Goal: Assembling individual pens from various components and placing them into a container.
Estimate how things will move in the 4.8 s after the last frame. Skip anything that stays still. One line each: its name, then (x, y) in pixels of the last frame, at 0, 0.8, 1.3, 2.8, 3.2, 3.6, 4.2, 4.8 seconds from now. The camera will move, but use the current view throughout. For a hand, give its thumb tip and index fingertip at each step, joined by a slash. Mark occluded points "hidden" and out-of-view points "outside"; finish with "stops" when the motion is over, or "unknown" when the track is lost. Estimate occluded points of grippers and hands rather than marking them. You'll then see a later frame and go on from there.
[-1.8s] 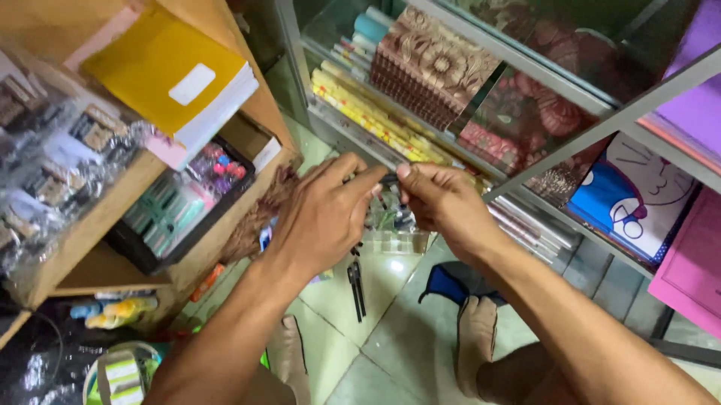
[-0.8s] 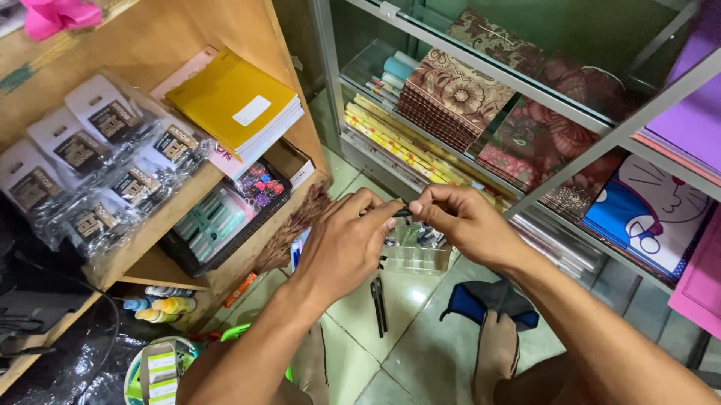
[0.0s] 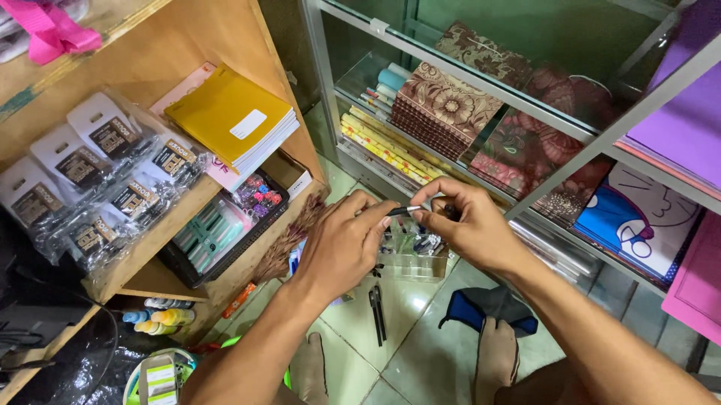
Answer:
black pen: (397, 211) (386, 223) (395, 228) (346, 203) (349, 204) (345, 200) (356, 203) (395, 226)
thin pen ink refill: hidden hidden hidden (415, 194) (415, 199) (425, 179) (420, 188) (419, 220)
clear and black pen cap: (448, 209) (448, 220) (451, 220) (494, 194) (492, 194) (522, 182) (517, 187) (471, 215)
left hand: (383, 224)/(396, 203) (402, 225)/(392, 219) (401, 235)/(404, 216) (371, 207)/(367, 197) (371, 210)/(364, 198) (362, 198)/(360, 188) (369, 208)/(365, 194) (403, 235)/(404, 212)
right hand: (414, 215)/(412, 212) (415, 222)/(411, 221) (418, 220)/(412, 226) (455, 189)/(449, 199) (455, 190)/(448, 197) (482, 176)/(476, 181) (474, 182)/(469, 188) (434, 217)/(436, 227)

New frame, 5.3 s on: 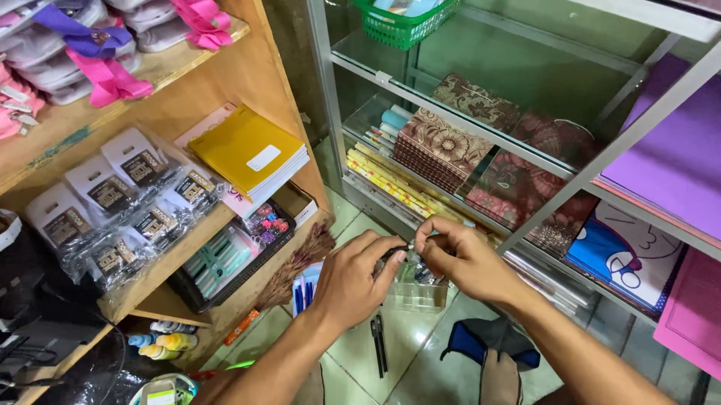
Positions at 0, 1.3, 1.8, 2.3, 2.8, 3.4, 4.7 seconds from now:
black pen: (392, 252) (393, 251) (393, 251) (391, 249) (374, 235) (372, 243) (370, 242)
clear and black pen cap: hidden hidden hidden hidden (460, 214) (454, 216) (442, 212)
left hand: (401, 256)/(400, 243) (401, 257)/(402, 241) (401, 259)/(401, 244) (402, 257)/(402, 241) (379, 231)/(386, 223) (374, 223)/(388, 227) (370, 220)/(386, 234)
right hand: (418, 247)/(419, 251) (416, 248)/(418, 252) (418, 243)/(420, 256) (420, 248)/(419, 248) (452, 219)/(440, 213) (444, 213)/(433, 202) (449, 202)/(444, 190)

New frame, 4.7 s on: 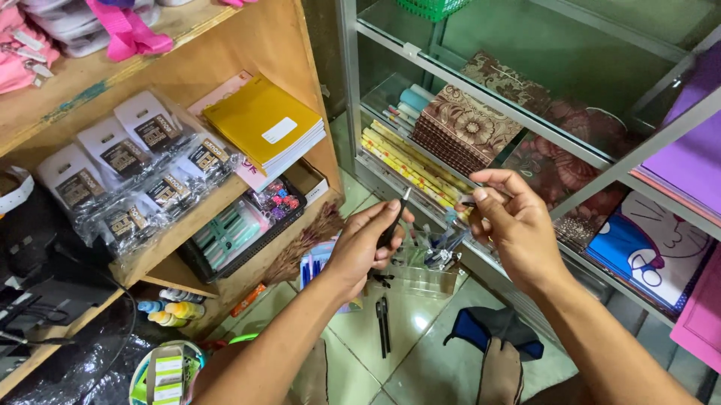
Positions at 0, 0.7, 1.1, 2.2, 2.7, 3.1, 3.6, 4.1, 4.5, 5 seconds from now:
black pen: (390, 228) (406, 221) (424, 225) (409, 239) (413, 241) (416, 233) (409, 240) (406, 239) (416, 221) (410, 230)
clear and black pen cap: (469, 201) (473, 207) (497, 206) (446, 224) hidden hidden hidden hidden hidden hidden
left hand: (391, 205)/(407, 221) (408, 229)/(407, 220) (421, 229)/(423, 220) (426, 242)/(426, 230) (432, 245)/(426, 229) (426, 237)/(427, 230) (422, 244)/(424, 226) (420, 242)/(422, 225) (411, 228)/(420, 224) (424, 236)/(426, 231)
right hand: (477, 192)/(473, 179) (466, 210)/(471, 201) (489, 210)/(494, 198) (449, 223)/(444, 225) (444, 218)/(456, 251) (452, 228)/(443, 209) (447, 227)/(441, 224) (445, 223)/(443, 236) (448, 218)/(445, 212) (436, 222)/(440, 237)

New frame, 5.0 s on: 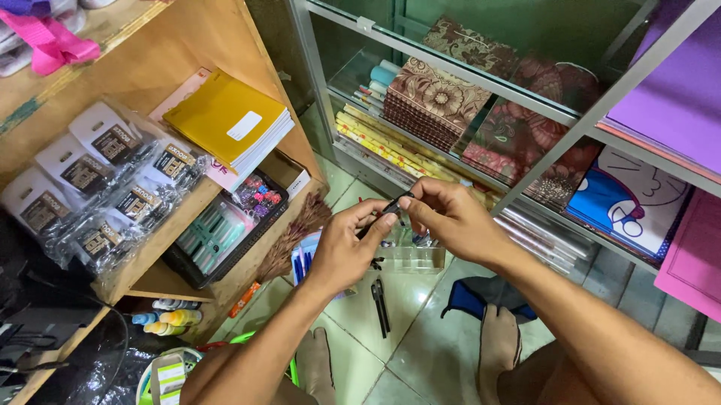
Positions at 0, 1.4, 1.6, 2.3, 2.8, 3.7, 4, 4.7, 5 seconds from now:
black pen: (381, 215) (370, 208) (356, 199) (339, 192) (386, 234) (412, 191) (415, 198) (400, 243) hidden
left hand: (394, 219)/(398, 214) (371, 198)/(381, 200) (346, 190)/(358, 186) (336, 184)/(355, 180) (404, 225)/(407, 219) (381, 207)/(385, 210) (372, 224)/(374, 218) (340, 281)/(331, 277) (337, 290)/(328, 287)
right hand: (405, 204)/(412, 218) (397, 222)/(396, 225) (395, 228)/(401, 233) (399, 251)/(412, 253) (407, 220)/(412, 215) (455, 170)/(454, 169) (457, 183)/(452, 171) (396, 253)/(396, 245) (399, 262)/(401, 249)

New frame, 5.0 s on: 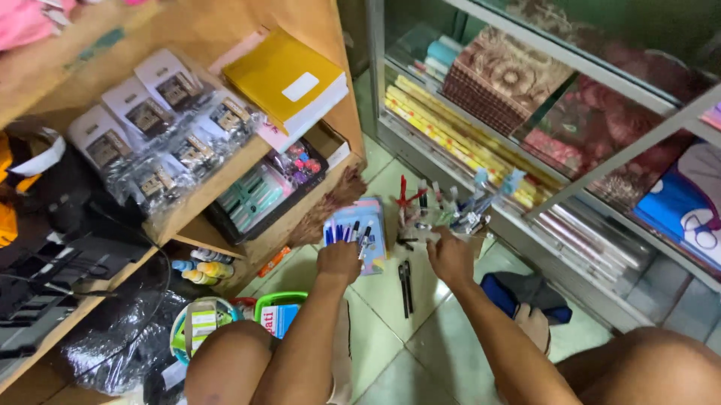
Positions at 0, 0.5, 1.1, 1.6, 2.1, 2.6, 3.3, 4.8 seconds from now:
black pen: (409, 286) (409, 286) (416, 302) (416, 213) (478, 237) (436, 202) (468, 209) (474, 209)
left hand: (361, 265)/(353, 261) (392, 295)/(386, 297) (388, 294)/(386, 301) (408, 210)/(417, 214) (455, 228)/(448, 220) (423, 207)/(422, 201) (434, 223)/(444, 203) (438, 218)/(445, 205)
right hand: (427, 245)/(431, 232) (408, 289)/(415, 289) (414, 315)/(424, 310) (460, 241)/(461, 238) (464, 227)/(470, 231) (514, 172)/(526, 188) (455, 213)/(454, 219) (480, 214)/(473, 210)

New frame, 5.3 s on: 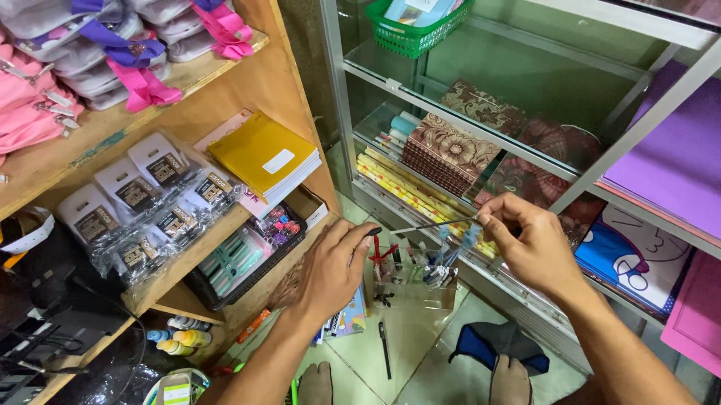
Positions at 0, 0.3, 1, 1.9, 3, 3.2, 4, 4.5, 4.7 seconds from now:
black pen: (371, 233) (375, 235) (372, 233) (407, 259) (406, 260) (410, 262) (408, 262) (407, 269) (393, 256)
left hand: (368, 240)/(373, 227) (373, 242)/(378, 227) (372, 241)/(375, 226) (403, 270)/(407, 253) (404, 271)/(408, 253) (405, 274)/(409, 258) (405, 271)/(411, 254) (403, 279)/(410, 262) (395, 262)/(403, 247)
right hand: (483, 217)/(483, 218) (479, 218)/(481, 219) (478, 224)/(478, 224) (423, 258)/(425, 254) (420, 261)/(422, 259) (419, 254)/(432, 276) (423, 263)/(431, 258) (412, 270)/(419, 270) (457, 240)/(438, 229)

